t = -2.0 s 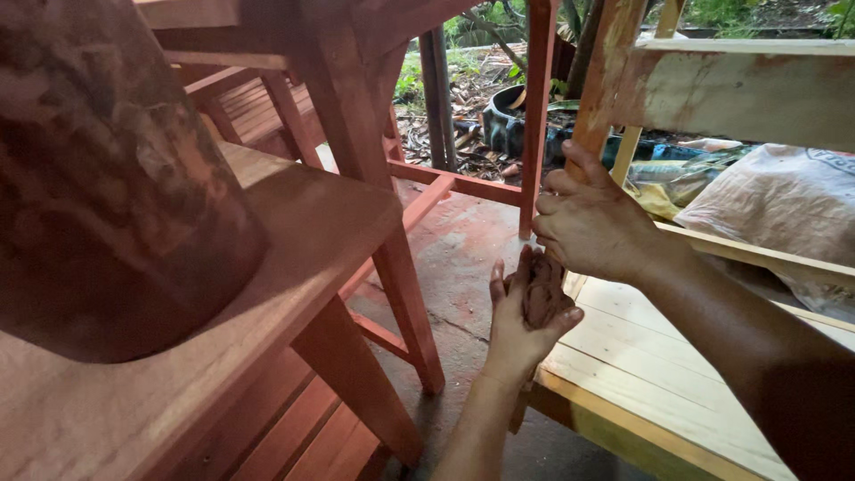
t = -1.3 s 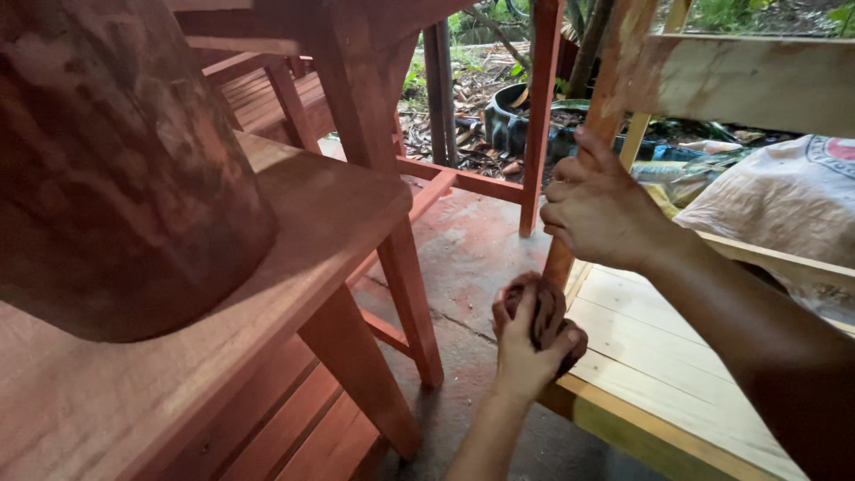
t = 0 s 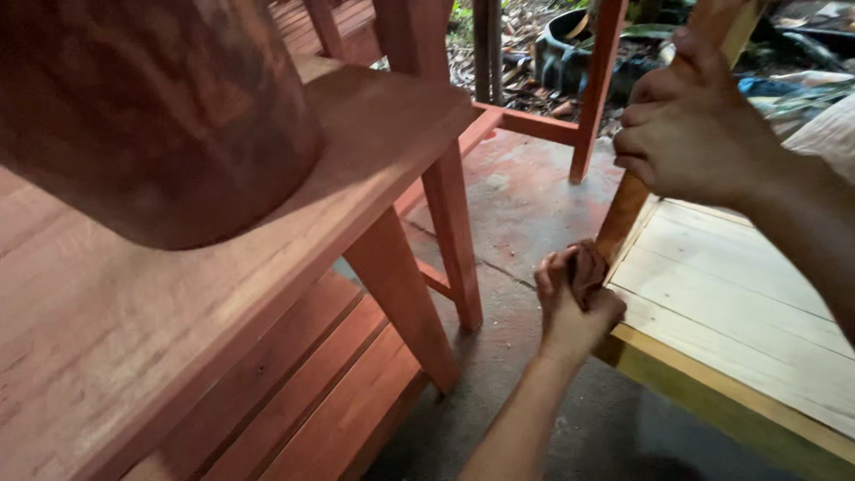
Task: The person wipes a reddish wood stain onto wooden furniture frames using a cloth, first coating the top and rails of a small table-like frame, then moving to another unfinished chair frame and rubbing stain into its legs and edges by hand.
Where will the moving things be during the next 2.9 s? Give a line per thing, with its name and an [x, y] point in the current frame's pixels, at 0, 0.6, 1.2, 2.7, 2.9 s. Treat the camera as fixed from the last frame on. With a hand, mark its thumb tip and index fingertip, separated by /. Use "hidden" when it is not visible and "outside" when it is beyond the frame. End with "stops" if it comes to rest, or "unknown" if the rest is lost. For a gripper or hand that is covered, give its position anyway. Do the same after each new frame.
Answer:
reddish-brown stain-soaked cloth: [580, 274] [579, 265] [565, 297] [570, 317] [561, 346]
left hand: [619, 298]/[566, 250] [594, 272]/[563, 232] [574, 297]/[563, 259] [570, 321]/[560, 284] [563, 334]/[553, 302]
right hand: [625, 149]/[633, 144] [625, 160]/[625, 162] [617, 153]/[620, 154] [630, 136]/[621, 132] [626, 142]/[614, 132]

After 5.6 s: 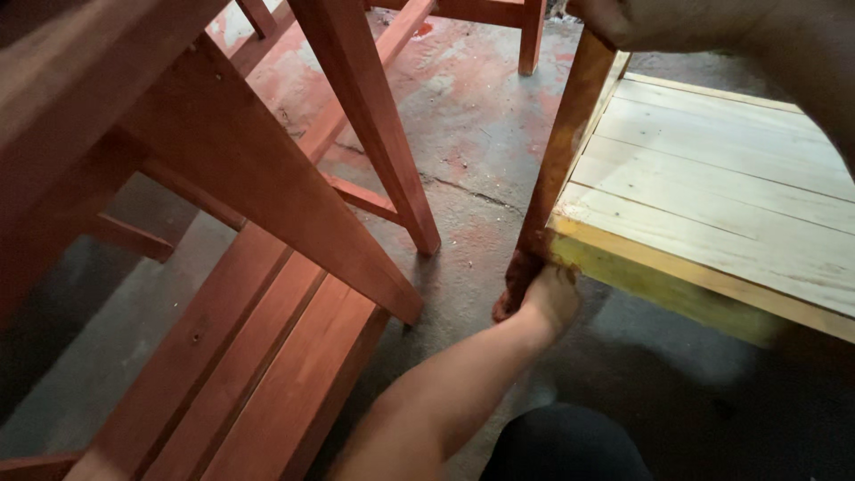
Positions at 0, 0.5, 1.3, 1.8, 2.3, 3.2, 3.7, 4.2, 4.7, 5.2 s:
reddish-brown stain-soaked cloth: [516, 285] [522, 280] [499, 280] [485, 270] [539, 177] [598, 131] [560, 172] [565, 151] [531, 249] [535, 260]
left hand: [568, 300]/[563, 288] [572, 293]/[566, 287] [541, 303]/[538, 297] [490, 256]/[485, 241] [565, 176]/[513, 149] [596, 61]/[555, 27] [569, 173]/[530, 134] [570, 163]/[544, 119] [529, 230]/[513, 201] [527, 251]/[521, 218]

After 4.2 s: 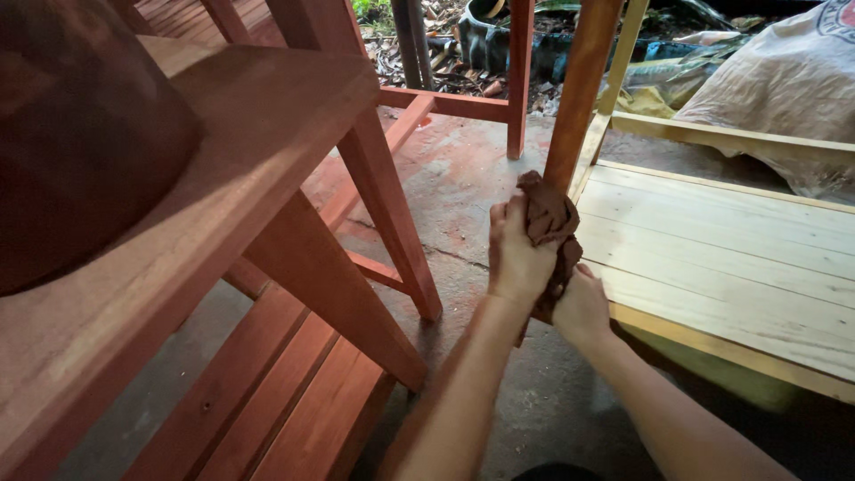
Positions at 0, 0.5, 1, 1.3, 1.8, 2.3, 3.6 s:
reddish-brown stain-soaked cloth: [550, 227] [527, 314] [532, 325] [527, 326] [528, 322] [513, 339] [532, 316]
left hand: [556, 237]/[531, 201] [525, 297]/[508, 270] [524, 316]/[517, 285] [532, 309]/[514, 288] [546, 332]/[505, 302] [522, 350]/[503, 307] [545, 305]/[516, 290]
right hand: [547, 286]/[548, 269] [534, 281]/[546, 263] [536, 292]/[541, 272] [536, 289]/[543, 270] [541, 284]/[548, 265] [542, 282]/[548, 261] [539, 258]/[556, 245]

